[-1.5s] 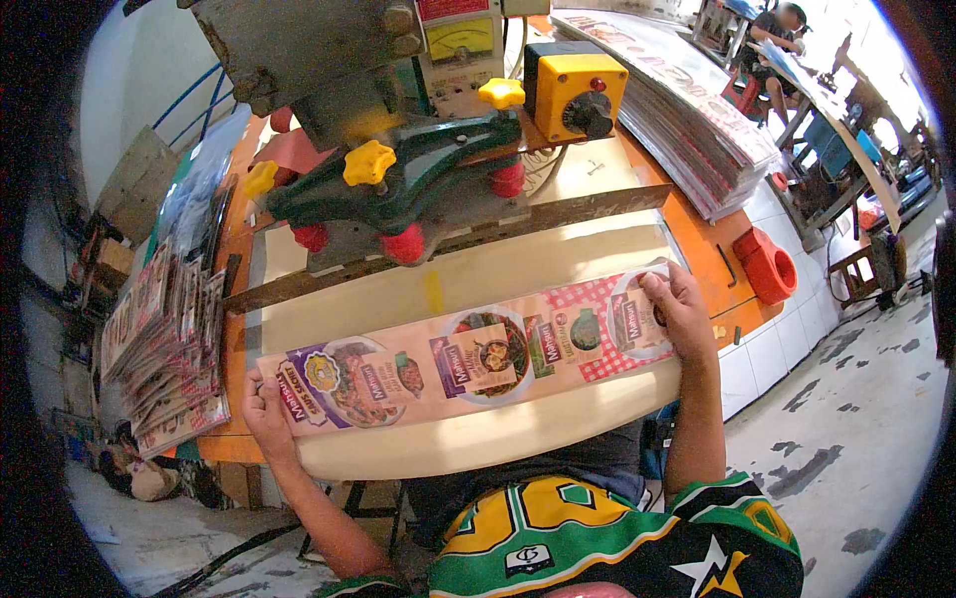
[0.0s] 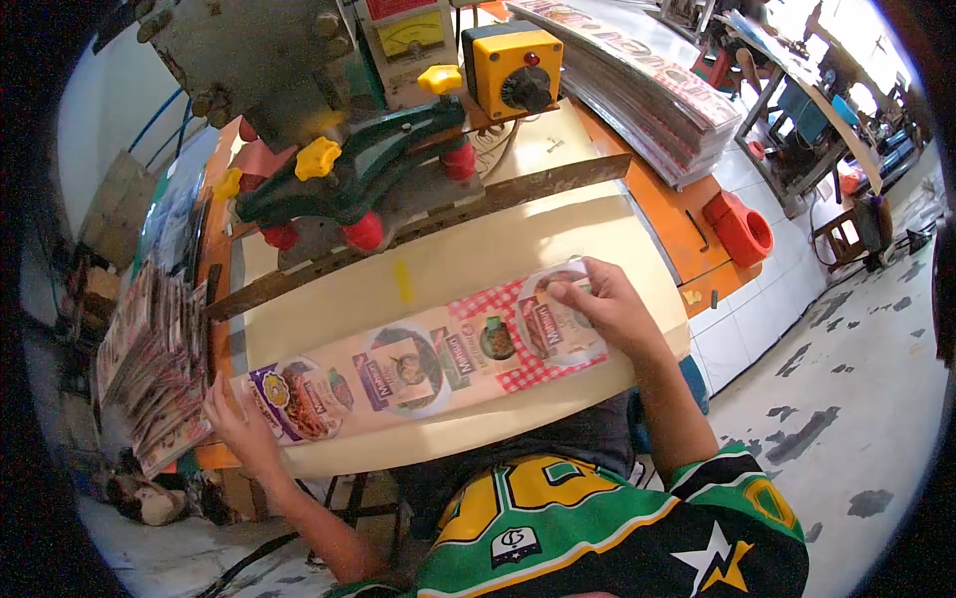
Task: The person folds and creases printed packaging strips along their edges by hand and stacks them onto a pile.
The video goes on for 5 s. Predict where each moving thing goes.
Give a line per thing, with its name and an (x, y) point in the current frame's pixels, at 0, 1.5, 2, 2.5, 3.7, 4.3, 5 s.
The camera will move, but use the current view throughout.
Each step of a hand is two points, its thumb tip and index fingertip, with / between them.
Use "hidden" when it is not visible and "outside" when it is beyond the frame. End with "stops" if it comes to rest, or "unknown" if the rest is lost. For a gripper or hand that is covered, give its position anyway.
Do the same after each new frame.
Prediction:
long pink printed packaging strip: (418, 363) (398, 377) (406, 404) (427, 404) (563, 300) (515, 316) (576, 340)
thin clear plastic sliver: hidden hidden hidden (412, 361) hidden hidden (231, 412)
left hand: (236, 386)/(223, 378) (550, 270)/(544, 269) (528, 274)/(527, 280) (328, 317)/(352, 320) (187, 407)/(160, 382) (308, 342)/(300, 334) (181, 397)/(190, 395)
right hand: (554, 289)/(549, 279) (534, 314)/(532, 295) (530, 321)/(524, 302) (540, 362)/(538, 349) (761, 231)/(745, 232) (756, 238)/(744, 218) (808, 247)/(796, 235)

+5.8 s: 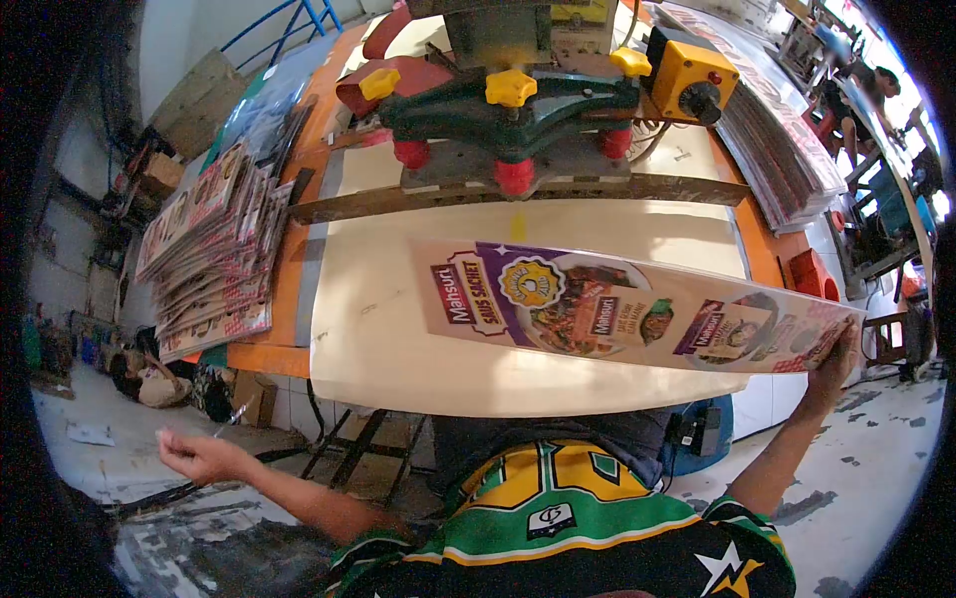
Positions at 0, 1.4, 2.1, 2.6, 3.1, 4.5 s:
long pink printed packaging strip: (654, 315) (559, 269) (552, 271) stops
left hand: (165, 435)/(163, 432) (339, 283)/(344, 280) stops
right hand: (852, 330)/(839, 314) (729, 247)/(716, 236) (729, 248)/(716, 230) (732, 246)/(716, 242) (724, 249)/(716, 234) (719, 251)/(713, 241)

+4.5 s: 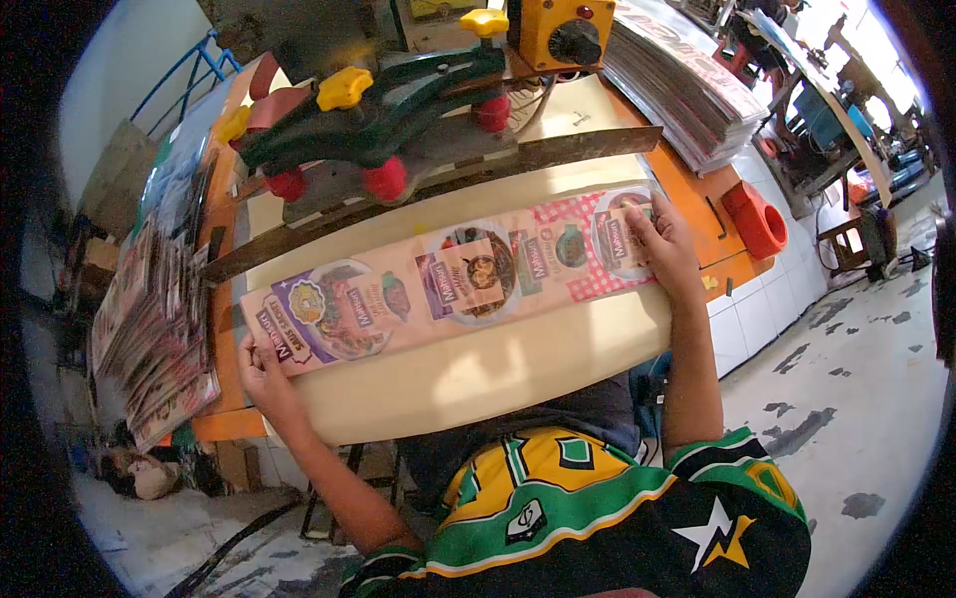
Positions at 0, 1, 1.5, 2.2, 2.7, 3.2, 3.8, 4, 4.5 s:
long pink printed packaging strip: (453, 278) (455, 277) (459, 280) (458, 278) (458, 276) (458, 277) (455, 277) (446, 280) (431, 288)
left hand: (263, 336)/(262, 330) (257, 338)/(250, 318) (260, 341)/(260, 329) (269, 337)/(257, 324) (270, 337)/(253, 318) (271, 334)/(248, 313) stops

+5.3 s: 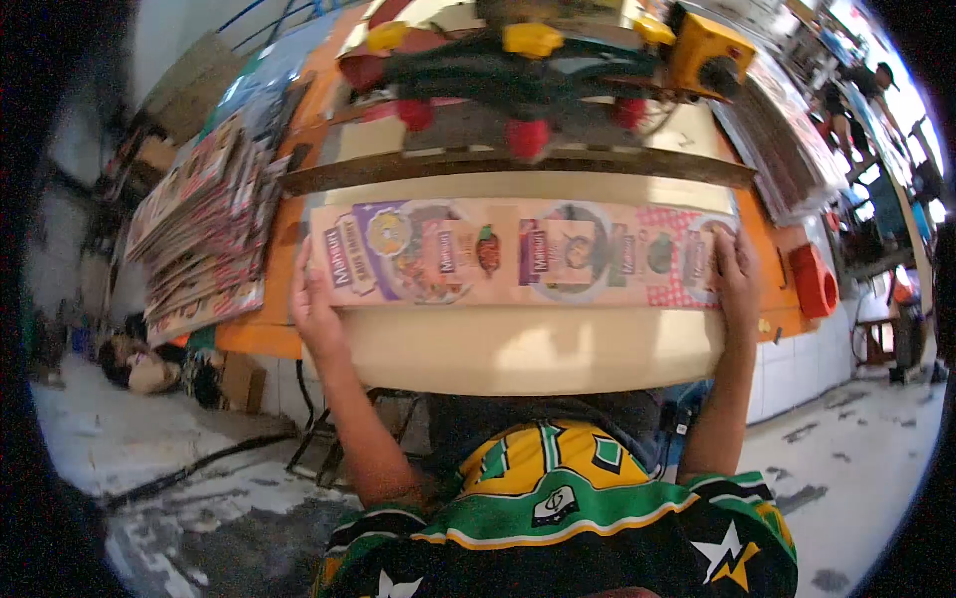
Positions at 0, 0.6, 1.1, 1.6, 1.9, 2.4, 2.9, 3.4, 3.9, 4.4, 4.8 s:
long pink printed packaging strip: (526, 254) (555, 253) (560, 253) (557, 252) (555, 252) (556, 252) (553, 249) (559, 247) stops
left hand: (313, 266)/(311, 240) (325, 262)/(317, 237) (325, 259)/(318, 235) (323, 262)/(315, 235) (321, 262)/(313, 235) (317, 264)/(310, 239) (314, 267)/(309, 243) (306, 274)/(294, 252) (309, 275)/(291, 250) (319, 269)/(305, 244) (322, 269)/(303, 242)
right hand: (724, 234)/(712, 224) (721, 237)/(724, 219) (740, 231)/(723, 222) (731, 232)/(718, 223) (730, 230)/(719, 223) (731, 233)/(721, 225) (730, 232)/(721, 227) (753, 236)/(742, 220) (764, 239)/(755, 225) (758, 236)/(756, 222) (756, 234)/(754, 220)

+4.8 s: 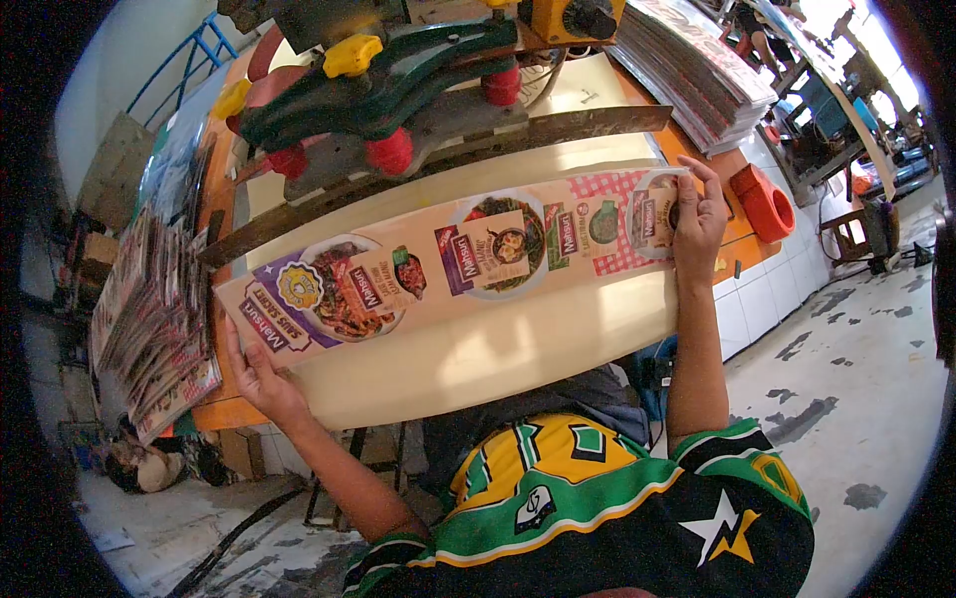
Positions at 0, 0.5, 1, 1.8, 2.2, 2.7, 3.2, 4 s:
left hand: (250, 341)/(227, 318) (251, 344)/(230, 315) (256, 344)/(235, 314) (260, 338)/(236, 311) (260, 336)/(236, 310) (271, 325)/(247, 302) (273, 325)/(243, 303) (257, 332)/(260, 319)

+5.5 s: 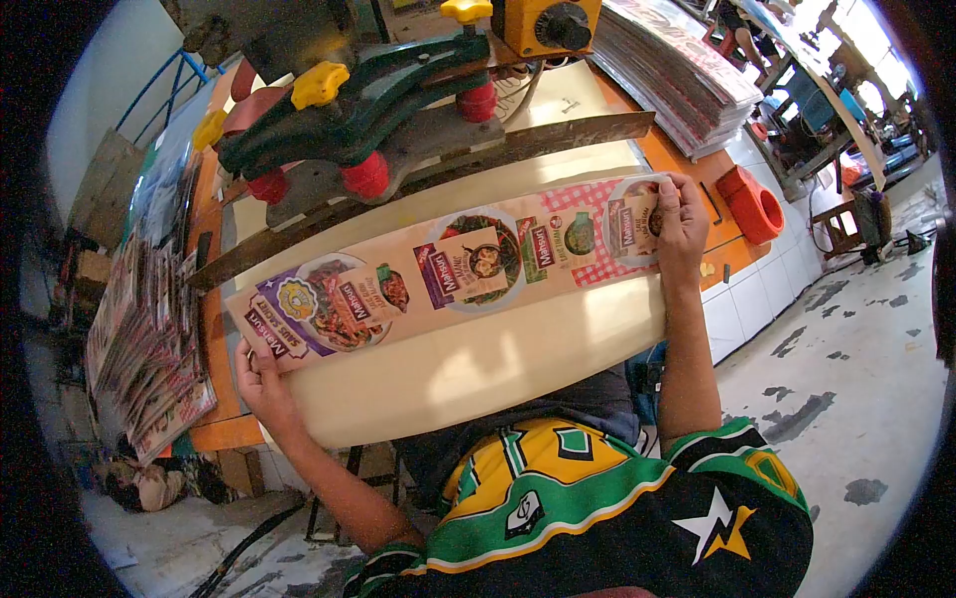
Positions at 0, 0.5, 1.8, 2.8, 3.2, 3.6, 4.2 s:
left hand: (259, 343)/(259, 332) (260, 344)/(260, 332) (259, 344)/(259, 332) (259, 344)/(258, 332) (258, 344)/(250, 325) (261, 344)/(245, 320) (261, 342)/(245, 318)
right hand: (666, 182)/(654, 179) (668, 183)/(654, 179) (667, 184)/(654, 182) (657, 184)/(646, 178) (638, 188)/(637, 178) (635, 190)/(636, 182) (634, 195)/(636, 185)

